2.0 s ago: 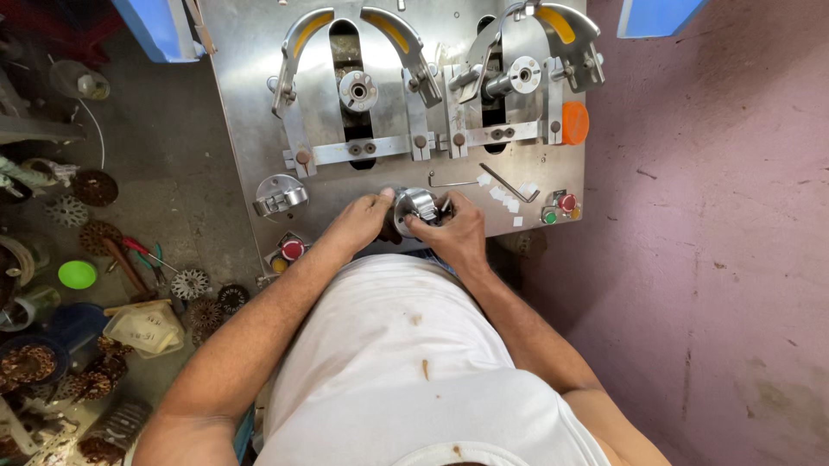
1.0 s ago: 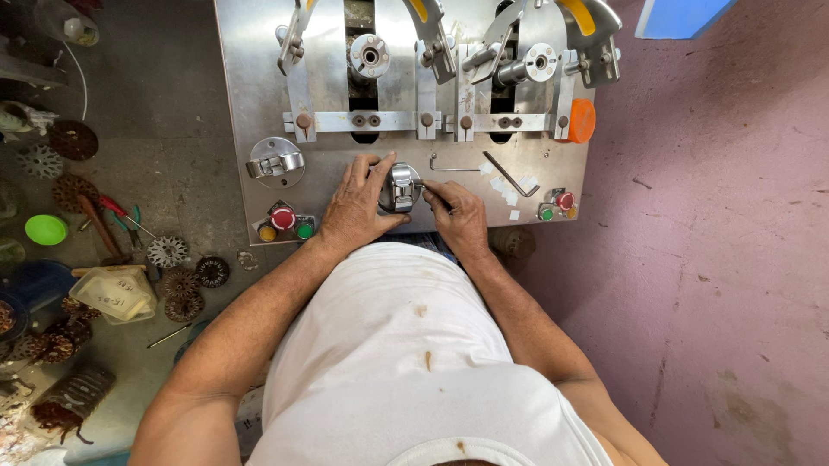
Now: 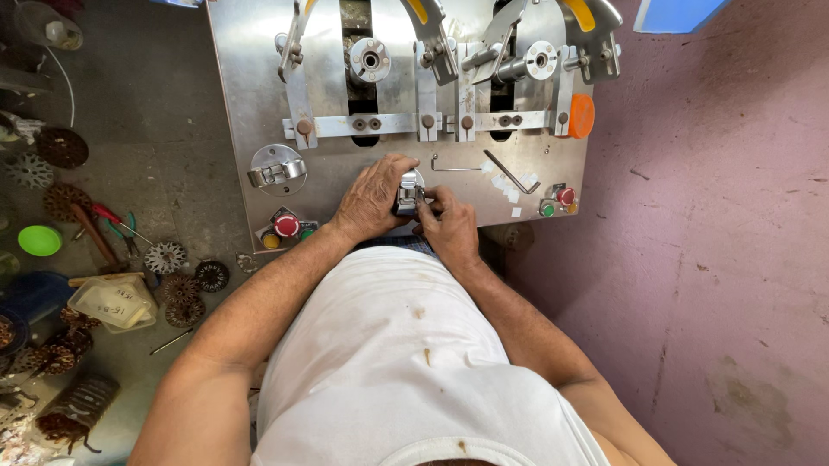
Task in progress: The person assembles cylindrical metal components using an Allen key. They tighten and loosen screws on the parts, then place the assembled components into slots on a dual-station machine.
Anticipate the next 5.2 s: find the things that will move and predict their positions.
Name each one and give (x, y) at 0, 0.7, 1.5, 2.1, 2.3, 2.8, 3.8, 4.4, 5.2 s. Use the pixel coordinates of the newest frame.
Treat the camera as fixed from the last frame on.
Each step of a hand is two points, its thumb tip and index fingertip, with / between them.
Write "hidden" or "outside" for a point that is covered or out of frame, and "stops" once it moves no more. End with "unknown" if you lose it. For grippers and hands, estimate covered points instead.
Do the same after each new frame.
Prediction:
silver Allen key: (427, 197) (422, 175) (422, 185) (423, 179) (425, 180) (424, 175) (434, 177) (471, 182) (530, 162)
left hand: (412, 219)/(414, 163) (410, 217)/(416, 163) (417, 200)/(417, 173) (411, 196)/(411, 175) (407, 206)/(408, 180) (410, 200)/(411, 176) (410, 192)/(410, 179) (460, 188)/(454, 185) (395, 230)/(420, 198)
right hand: (420, 205)/(424, 197) (439, 187)/(426, 176) (419, 192)/(427, 180) (416, 192)/(418, 180) (421, 190)/(424, 176) (422, 190)/(423, 175) (428, 192)/(425, 180) (480, 197)/(490, 174) (523, 176)/(532, 159)

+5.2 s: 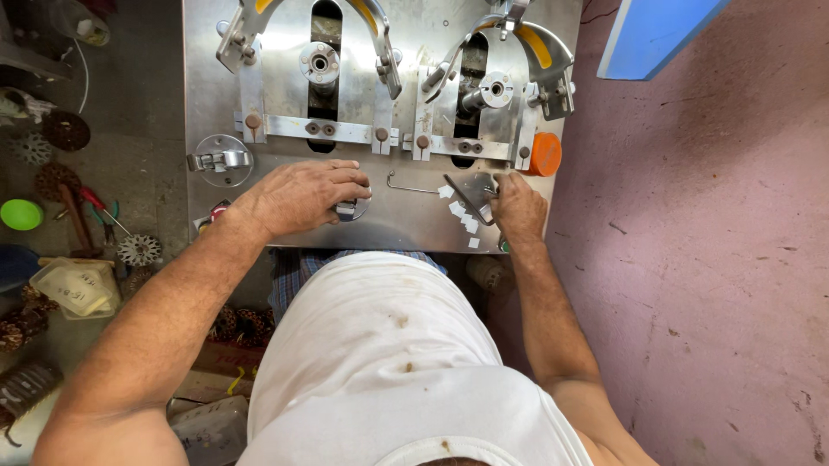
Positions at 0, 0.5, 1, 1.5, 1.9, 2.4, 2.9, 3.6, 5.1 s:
cylindrical steel fixture with clamp top: (348, 202) (354, 171) (355, 177) (356, 187) (355, 186) stops
silver Allen key: (495, 185) (403, 217) (376, 211) (367, 215) (377, 217) (389, 200) (376, 207) (379, 194) (397, 197)
left hand: (335, 226)/(364, 197) (356, 211)/(359, 150) (350, 205)/(358, 155) (349, 207)/(369, 159) (356, 210)/(371, 160) stops
right hand: (487, 199)/(498, 182) (392, 215)/(394, 204) (365, 202)/(371, 195) (349, 212)/(359, 206) (359, 209)/(367, 195) (383, 194)/(387, 185) (362, 197)/(377, 190) (364, 196)/(374, 185) (383, 194)/(391, 181)

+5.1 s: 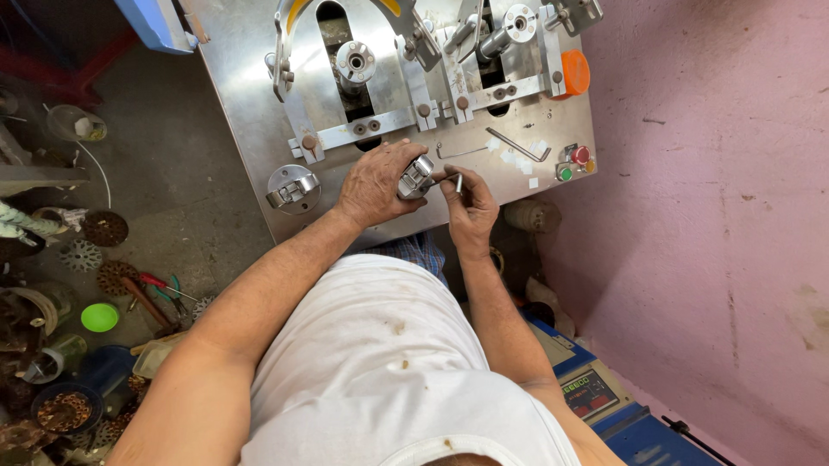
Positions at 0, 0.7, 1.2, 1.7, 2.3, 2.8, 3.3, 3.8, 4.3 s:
cylindrical steel fixture with clamp top: (414, 177) (414, 187) (411, 200) (467, 170) (469, 171) (475, 169) (482, 169) (482, 171) (492, 71)
silver Allen key: (455, 180) (442, 182) hidden hidden (435, 179) stops
round steel base with central bore: hidden hidden (394, 200) (396, 178) stops
left hand: (424, 205)/(422, 150) (419, 210)/(428, 146) (370, 159)/(414, 156) (357, 209)/(363, 188) (350, 197)/(353, 186) (357, 197)/(358, 191) (366, 202)/(361, 195) (358, 199)/(357, 197) (348, 193)/(349, 192)
right hand: (444, 183)/(448, 168) (447, 186)/(442, 165) (427, 221)/(403, 166) (453, 211)/(468, 115) (457, 209)/(462, 124) (463, 208)/(472, 130) (471, 207)/(485, 129) (471, 210)/(486, 131) (473, 134)/(497, 19)

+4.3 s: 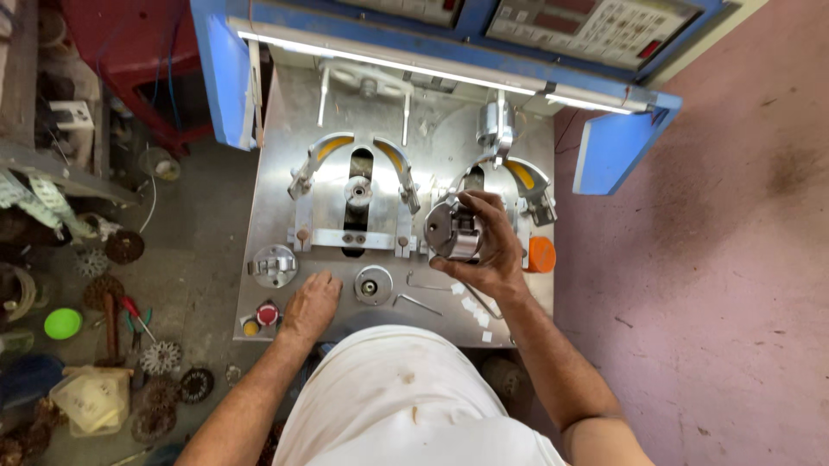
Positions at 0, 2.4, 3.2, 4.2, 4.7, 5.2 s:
cylindrical steel fixture with clamp top: (456, 229) hidden (365, 276) (366, 272) (370, 279) (370, 279)
left hand: (335, 289)/(336, 289) (331, 293)/(330, 271) (352, 284)/(356, 275) (332, 283)/(328, 270) (347, 300)/(349, 305) (366, 308)/(368, 316)

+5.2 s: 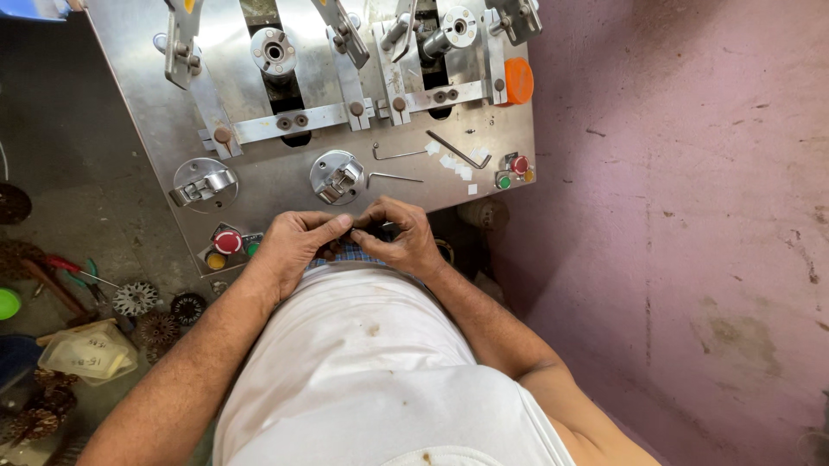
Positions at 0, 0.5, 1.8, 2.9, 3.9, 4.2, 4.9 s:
silver Allen key: (392, 177) (392, 177) (390, 170) (390, 186) (365, 186) (374, 193) (366, 185)
left hand: (346, 216)/(351, 223) (348, 205)/(348, 138) (345, 201)/(345, 143) (343, 207)/(329, 135) stops
right hand: (359, 235)/(363, 223) (380, 199)/(383, 195) (403, 176)/(406, 169) (371, 188)/(379, 180) (351, 190)/(366, 185) stops

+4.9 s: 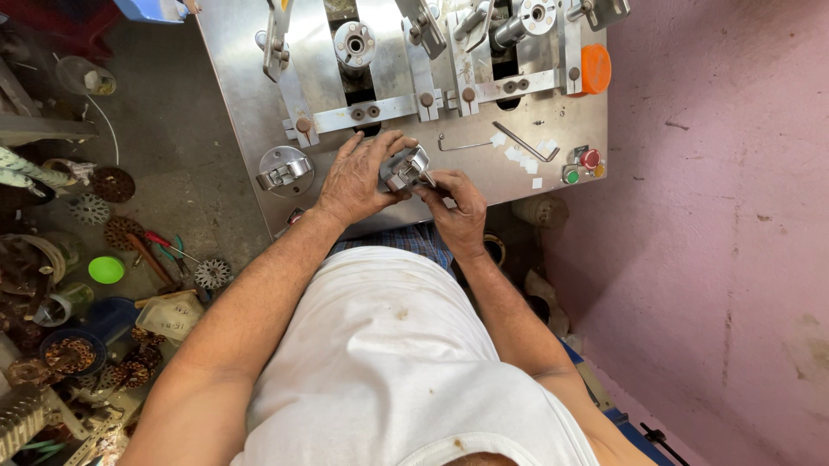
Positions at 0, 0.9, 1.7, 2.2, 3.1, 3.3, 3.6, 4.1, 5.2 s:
cylindrical steel fixture with clamp top: (404, 168) (407, 168) (406, 170) (393, 197) (397, 178) stops
silver Allen key: (430, 181) (433, 185) (540, 168) (553, 144) (403, 141) (398, 141) (401, 135) (404, 125) (407, 156)
left hand: (409, 200)/(399, 133) (411, 200)/(401, 133) (409, 201)/(402, 144) (373, 210)/(382, 155) (427, 188)/(376, 158) (427, 188)/(376, 157) (434, 187)/(373, 154) (426, 179)/(374, 156) (428, 174)/(372, 153)
right hand: (416, 189)/(426, 182) (415, 188)/(425, 178) (522, 152)/(522, 145) (533, 142)/(543, 139) (408, 168)/(408, 152) (406, 165)/(406, 152) (405, 166)/(404, 150) (403, 162)/(408, 134) (405, 168)/(400, 156)

